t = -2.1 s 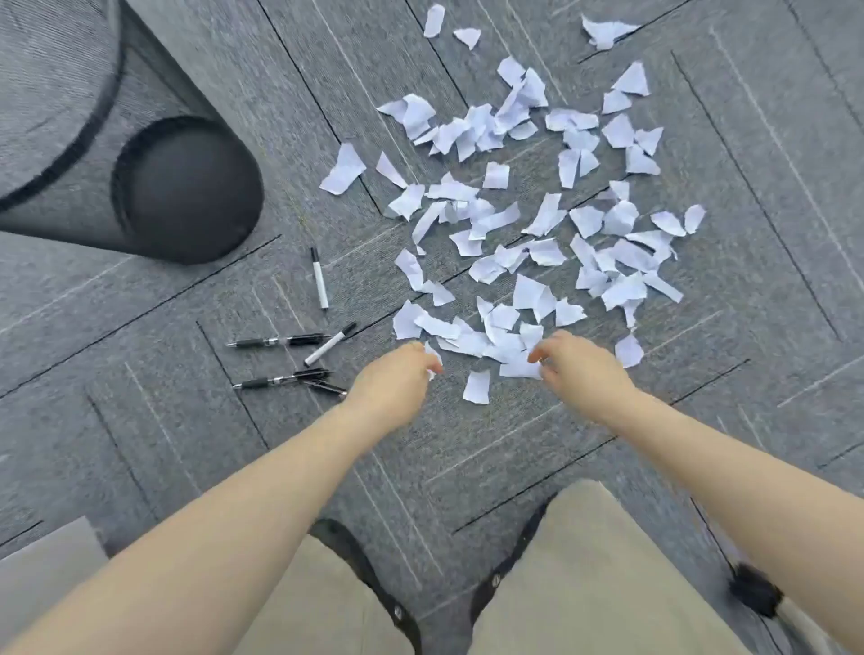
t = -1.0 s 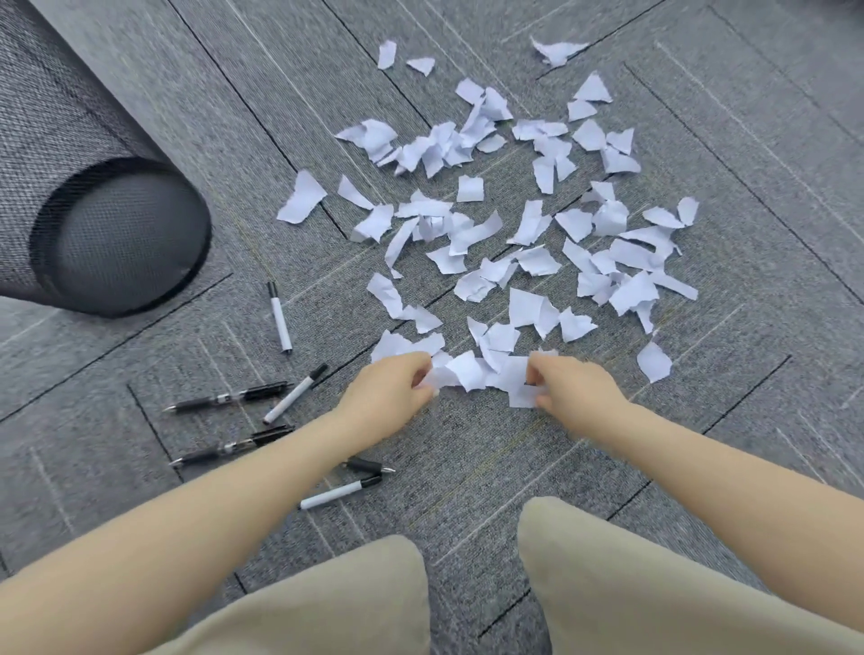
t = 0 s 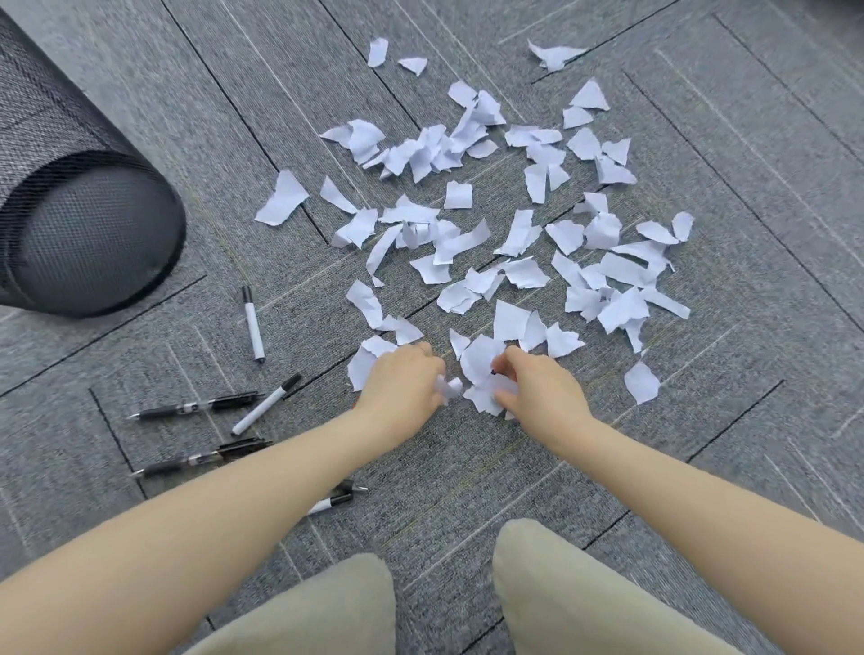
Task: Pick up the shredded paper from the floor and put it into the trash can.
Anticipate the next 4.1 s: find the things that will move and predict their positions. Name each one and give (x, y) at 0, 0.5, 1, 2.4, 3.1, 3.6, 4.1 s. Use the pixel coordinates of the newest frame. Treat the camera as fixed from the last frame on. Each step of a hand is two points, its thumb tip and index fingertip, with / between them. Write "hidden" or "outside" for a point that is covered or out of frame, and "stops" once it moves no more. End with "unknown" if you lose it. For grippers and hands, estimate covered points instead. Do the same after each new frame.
bunch of white paper scraps: (443, 386) (378, 353) (386, 374) (367, 305) (386, 390) (418, 434) (414, 436)
bunch of white paper scraps: (487, 371) (503, 330) (517, 354) (522, 299) (560, 330) (520, 402) (530, 394)
left hand: (439, 379)/(433, 375) (373, 362)/(360, 342) (369, 376)/(368, 375) (360, 311)/(335, 282) (364, 382)/(369, 369) (405, 421)/(408, 410) (376, 413)/(403, 397)
right hand: (500, 385)/(499, 371) (494, 351)/(500, 346) (517, 362)/(530, 368) (529, 308)/(541, 318) (554, 341)/(562, 338) (515, 404)/(522, 409) (534, 390)/(526, 374)

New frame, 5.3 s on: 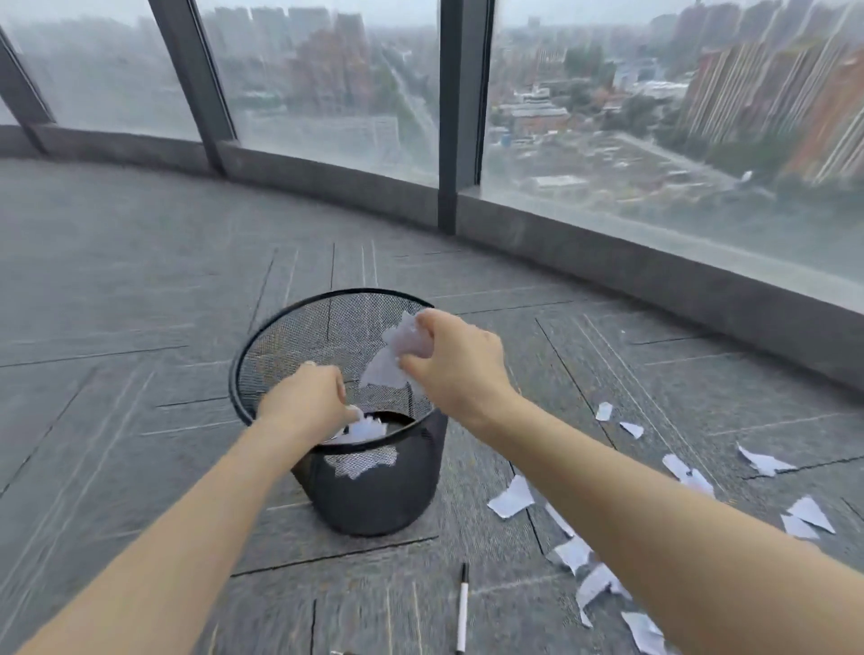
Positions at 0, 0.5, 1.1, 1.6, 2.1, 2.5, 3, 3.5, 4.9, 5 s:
bunch of white paper scraps: (359, 443) (383, 482) stops
bunch of white paper scraps: (397, 351) (391, 497) stops
bunch of white paper scraps: hidden hidden outside outside outside outside outside (651, 645) outside outside
left hand: (357, 408)/(344, 401) (579, 440)/(577, 434) outside outside outside outside outside (638, 628)/(640, 639) outside outside
right hand: (407, 348)/(412, 342) (559, 402)/(565, 380) outside outside outside outside outside outside outside outside

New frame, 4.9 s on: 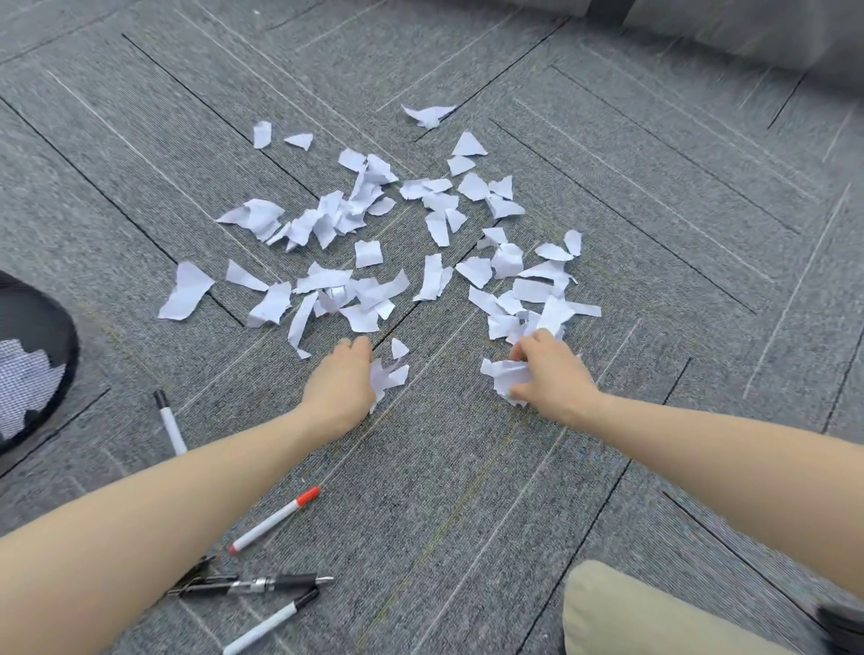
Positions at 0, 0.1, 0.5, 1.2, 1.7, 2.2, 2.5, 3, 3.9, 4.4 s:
bunch of white paper scraps: (382, 378) (383, 376) (380, 379) (359, 375) (337, 393) (353, 411) (348, 383) outside outside outside
bunch of white paper scraps: (506, 378) (503, 383) (484, 372) (401, 356) (402, 356) (405, 389) (409, 380) (400, 389) (16, 393) (16, 393)
bunch of white paper scraps: hidden hidden hidden hidden hidden hidden (286, 306) (286, 306) (278, 298) (274, 293)
bunch of white paper scraps: hidden hidden hidden hidden hidden hidden (373, 299) (373, 299) (379, 284) (381, 276)
left hand: (361, 382)/(365, 362) (358, 379)/(361, 366) (350, 380)/(357, 360) (335, 386)/(335, 358) (329, 402)/(319, 401) (326, 404)/(323, 413) (318, 383)/(316, 391) outside outside (293, 294)/(254, 265)
right hand: (508, 387)/(512, 363) (510, 386)/(515, 380) (474, 383)/(472, 372) (398, 349)/(398, 352) (386, 365)/(391, 366) (389, 380)/(399, 384) (395, 383)/(391, 362) (379, 382)/(366, 398) outside (391, 304)/(397, 286)

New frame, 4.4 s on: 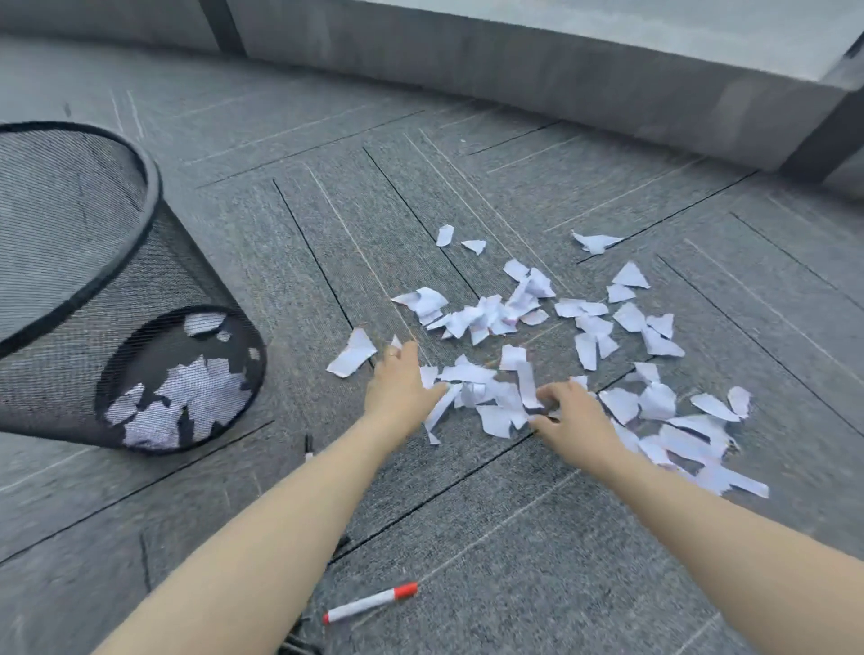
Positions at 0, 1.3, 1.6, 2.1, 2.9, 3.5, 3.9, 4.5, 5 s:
bunch of white paper scraps: (429, 380) (425, 398) (431, 396) (465, 399) (571, 420) (638, 469) (697, 470) (683, 463) (656, 433)
bunch of white paper scraps: (527, 388) (519, 401) (509, 398) (535, 394) (776, 506) (724, 546) (722, 554) (715, 468) (719, 428)
left hand: (444, 383)/(415, 348) (419, 394)/(425, 413) (445, 392)/(423, 402) (457, 407)/(464, 413) (552, 417)/(559, 430) (618, 460)/(618, 468) (679, 472)/(675, 473) (658, 469)/(671, 472) (633, 433)/(629, 433)
right hand: (529, 417)/(535, 398) (528, 394)/(528, 395) (500, 406)/(523, 392) (533, 398)/(549, 412) (753, 514)/(840, 548) (716, 555)/(737, 538) (717, 552)/(724, 559) (707, 473)/(713, 452) (712, 428)/(721, 421)

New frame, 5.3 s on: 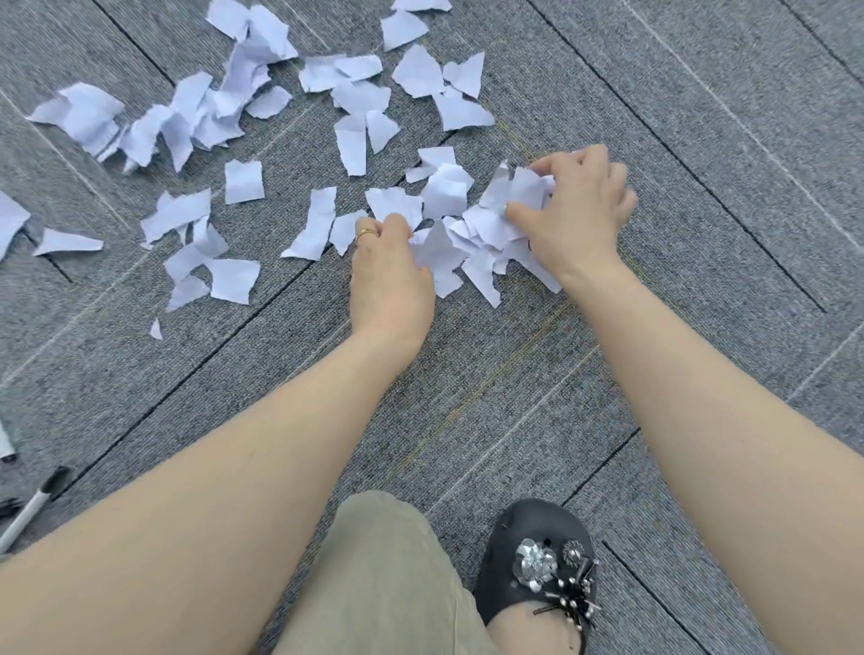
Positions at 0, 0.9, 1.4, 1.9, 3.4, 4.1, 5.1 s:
bunch of white paper scraps: (435, 253) (446, 247) (431, 213) (450, 257) (412, 261) (365, 178) outside
bunch of white paper scraps: (516, 200) (497, 227) (556, 183) (552, 184) (500, 286) (497, 289) outside
left hand: (408, 263)/(406, 247) (437, 254)/(416, 208) (413, 239)/(407, 243) (428, 270)/(420, 276) (413, 273)/(399, 272) (285, 193)/(270, 197) unknown
right hand: (512, 200)/(534, 166) (508, 223)/(519, 235) (555, 189)/(561, 170) (553, 191)/(570, 184) (485, 296)/(503, 268) (453, 298)/(452, 311) unknown

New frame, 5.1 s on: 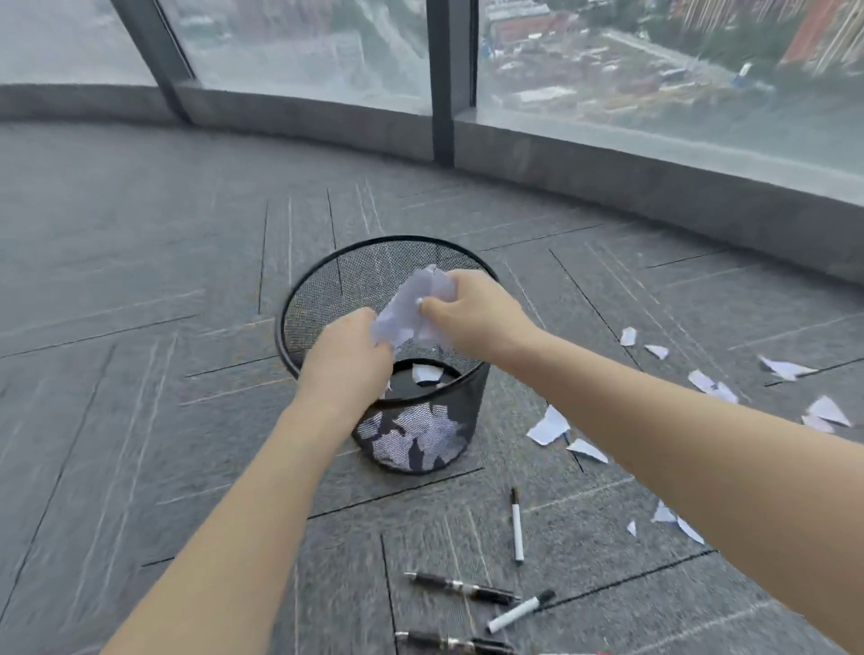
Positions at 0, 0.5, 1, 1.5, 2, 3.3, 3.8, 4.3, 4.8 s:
bunch of white paper scraps: (383, 338) (412, 432) stops
bunch of white paper scraps: (416, 303) (428, 435) stops
bunch of white paper scraps: (548, 427) (548, 427) (548, 427) (548, 427) (552, 416) (673, 477) (635, 467) (674, 489) (643, 494)
bunch of white paper scraps: (587, 450) (587, 450) (587, 450) (591, 451) (681, 497) (679, 535) (719, 450) (698, 464) (700, 463)
left hand: (374, 339)/(372, 350) (417, 347)/(379, 344) (440, 297)/(423, 290) (563, 461)/(561, 458) (550, 408)/(533, 400) (652, 463)/(661, 461) (642, 465)/(638, 460) (662, 491)/(674, 498) (642, 492)/(640, 484)
right hand: (421, 302)/(428, 317) (452, 329)/(458, 324) (593, 435)/(594, 433) (593, 443)/(603, 453) (696, 479)/(701, 497) (688, 516)/(693, 521) (720, 444)/(731, 441) (700, 456)/(711, 463) (705, 464)/(720, 467)

